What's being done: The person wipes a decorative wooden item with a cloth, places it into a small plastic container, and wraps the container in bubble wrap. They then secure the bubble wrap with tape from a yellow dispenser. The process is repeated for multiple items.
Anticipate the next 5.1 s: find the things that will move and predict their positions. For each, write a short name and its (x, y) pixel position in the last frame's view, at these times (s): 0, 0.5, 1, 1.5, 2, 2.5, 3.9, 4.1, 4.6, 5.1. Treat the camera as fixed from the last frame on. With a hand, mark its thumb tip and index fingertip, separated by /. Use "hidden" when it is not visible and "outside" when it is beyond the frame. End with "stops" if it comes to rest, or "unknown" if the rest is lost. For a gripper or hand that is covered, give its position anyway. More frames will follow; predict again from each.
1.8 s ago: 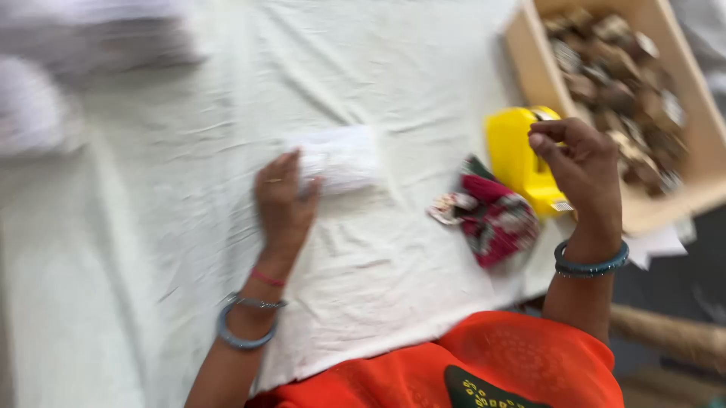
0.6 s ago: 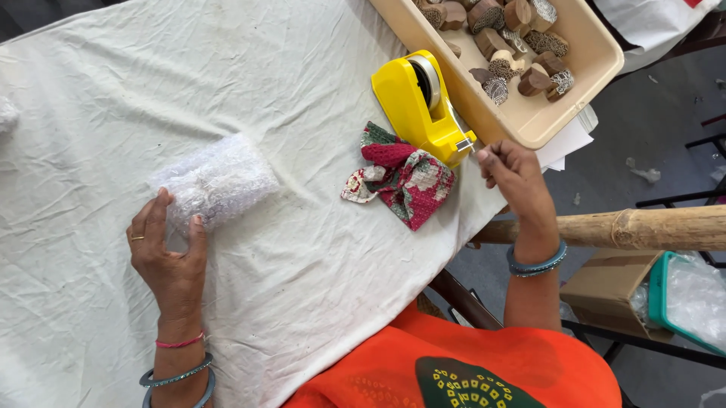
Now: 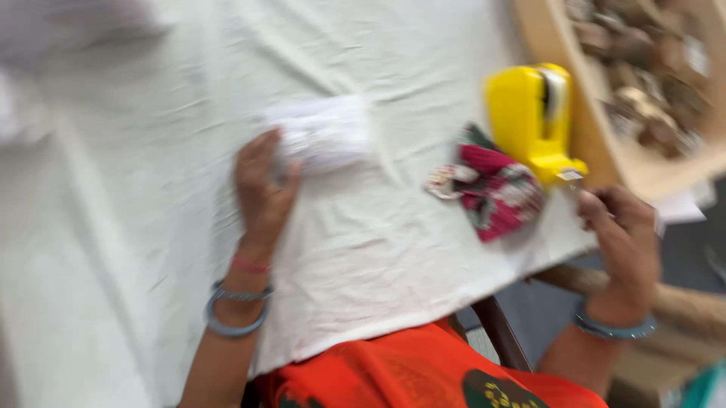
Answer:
bubble-wrapped plastic container: (318, 135) (314, 142) (313, 139) (317, 142) (310, 121) (304, 155) (213, 135) (163, 112) (106, 49) (104, 58)
strip of clear tape: (579, 190) (313, 152) (309, 147) hidden hidden hidden hidden hidden hidden hidden
left hand: (298, 161)/(279, 129) (305, 163)/(284, 125) (303, 164)/(284, 125) (299, 164)/(276, 123) (238, 139)/(234, 103) (235, 133)/(229, 102) (164, 144)/(152, 121) (106, 125)/(88, 101) (117, 141)/(108, 122) (39, 124)/outside
right hand: (581, 198)/(577, 204) (314, 156)/(329, 154) (313, 155)/(332, 132) (369, 118)/(381, 88) (364, 137)/(364, 104) (342, 133)/(348, 84) (248, 153)/(264, 93) (209, 114)/(210, 109) (144, 55)/(167, 56) (141, 100)/(107, 41)

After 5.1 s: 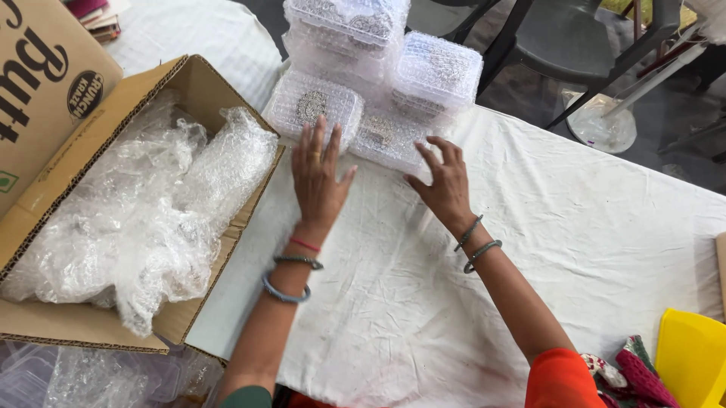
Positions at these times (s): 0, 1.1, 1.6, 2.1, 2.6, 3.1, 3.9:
left hand: (356, 163)/(333, 121) (347, 150)/(351, 100) (471, 248)/(476, 220) (462, 256)/(467, 242) (465, 261)/(474, 250) (469, 266)/(479, 255) (510, 289)/(518, 281)
right hand: (405, 176)/(417, 142) (417, 184)/(421, 153) (516, 336)/(513, 324) outside outside outside outside

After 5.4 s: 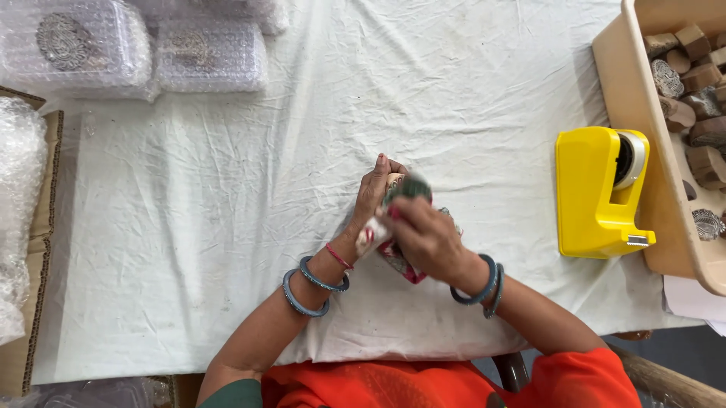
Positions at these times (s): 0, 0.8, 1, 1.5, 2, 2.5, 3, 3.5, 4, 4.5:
carved wooden printing block: (395, 184) (389, 182) (387, 173) (391, 179) (396, 195) (404, 169) (410, 173) (393, 162) (416, 159) (409, 157)
red and green floral cloth: (406, 227) (456, 185) (412, 189) (414, 191) (423, 183) (458, 173) (439, 178) (441, 174) (447, 180) (433, 175)
left hand: (378, 156)/(407, 178) (365, 151)/(401, 145) (362, 149)/(395, 140) (359, 149)/(395, 163) (387, 160)/(403, 156) (388, 162)/(396, 164) (403, 176)/(404, 155) (393, 171)/(382, 139) (401, 172)/(399, 163) (403, 176)/(390, 169)
right hand: (395, 225)/(385, 211) (462, 190)/(459, 171) (393, 206)/(391, 190) (408, 221)/(401, 210) (398, 203)/(412, 180) (454, 170)/(462, 154) (433, 175)/(435, 149) (440, 175)/(444, 152) (430, 176)/(437, 168) (415, 187)/(438, 154)

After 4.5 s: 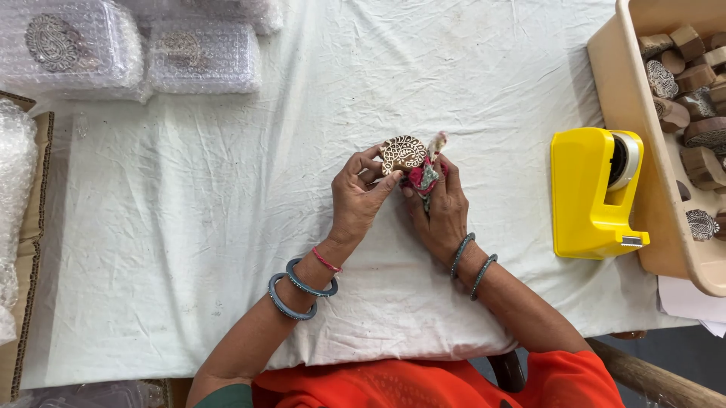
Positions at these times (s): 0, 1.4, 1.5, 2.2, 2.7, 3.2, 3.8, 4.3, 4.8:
carved wooden printing block: (403, 155) (389, 167) (398, 178) (388, 160) (390, 169) (392, 172) (388, 183) (377, 168) (382, 174)
red and green floral cloth: (427, 173) (436, 173) (428, 188) (433, 188) (427, 175) (420, 182) (419, 198) (424, 185) (414, 187)
left hand: (397, 174)/(384, 167) (391, 181)/(395, 140) (393, 190)/(393, 131) (378, 160)/(380, 142) (386, 166)/(387, 149) (385, 164)/(390, 144) (379, 160)/(395, 164) (373, 153)/(379, 138) (376, 156)/(383, 152)
right hand: (409, 185)/(431, 152) (438, 171)/(439, 149) (412, 190)/(417, 160) (440, 182)/(437, 158) (427, 183)/(421, 159) (409, 194)/(405, 171) (429, 196)/(408, 176) (442, 182)/(431, 155) (421, 190)/(417, 168)

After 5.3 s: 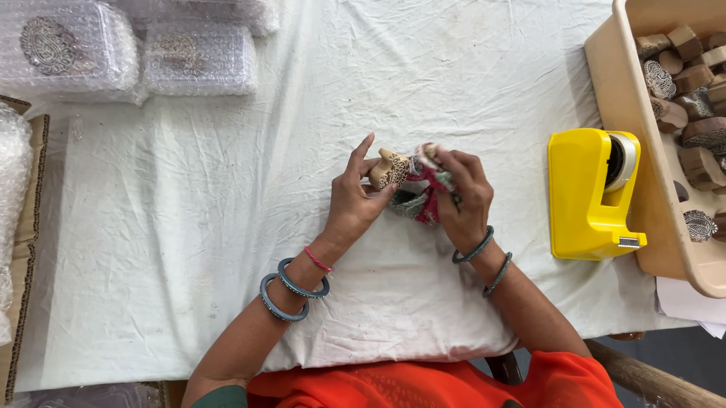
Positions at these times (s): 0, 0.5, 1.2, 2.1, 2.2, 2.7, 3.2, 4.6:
carved wooden printing block: (389, 170) (389, 177) (398, 180) (413, 180) (417, 186) (494, 156) (528, 156) (528, 156)
red and green floral cloth: (423, 188) (418, 188) (426, 195) (423, 237) stops
left hand: (396, 186)/(371, 131) (391, 191)/(381, 137) (407, 195)/(387, 139) (398, 181)/(397, 150) (401, 184)/(401, 151) (390, 176)/(395, 163) (394, 181)/(399, 168) outside
right hand: (440, 179)/(439, 148) (428, 187)/(423, 169) (451, 188)/(430, 158) (413, 213)/(425, 152) (412, 210)/(417, 158) (482, 176)/(493, 143) (504, 171)/(516, 130) (372, 177)/(368, 155)

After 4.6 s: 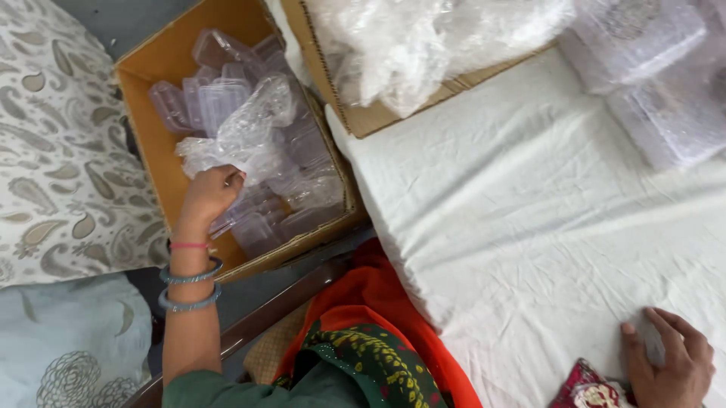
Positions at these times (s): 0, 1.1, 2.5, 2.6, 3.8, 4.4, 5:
red and green floral cloth: (590, 389) (590, 389) outside outside outside stops
clear lidded plastic container: hidden hidden (663, 316) (663, 331) (702, 355) (695, 384) (692, 376)
left hand: (242, 177)/(241, 175) (285, 252)/(275, 238) (696, 304)/(689, 280) (701, 322)/(686, 287) (674, 298)/(673, 308) (648, 390)/(714, 312) (628, 370)/(710, 292)
right hand: (628, 328)/(652, 316) (656, 338)/(671, 327) outside outside outside (650, 407)/outside outside

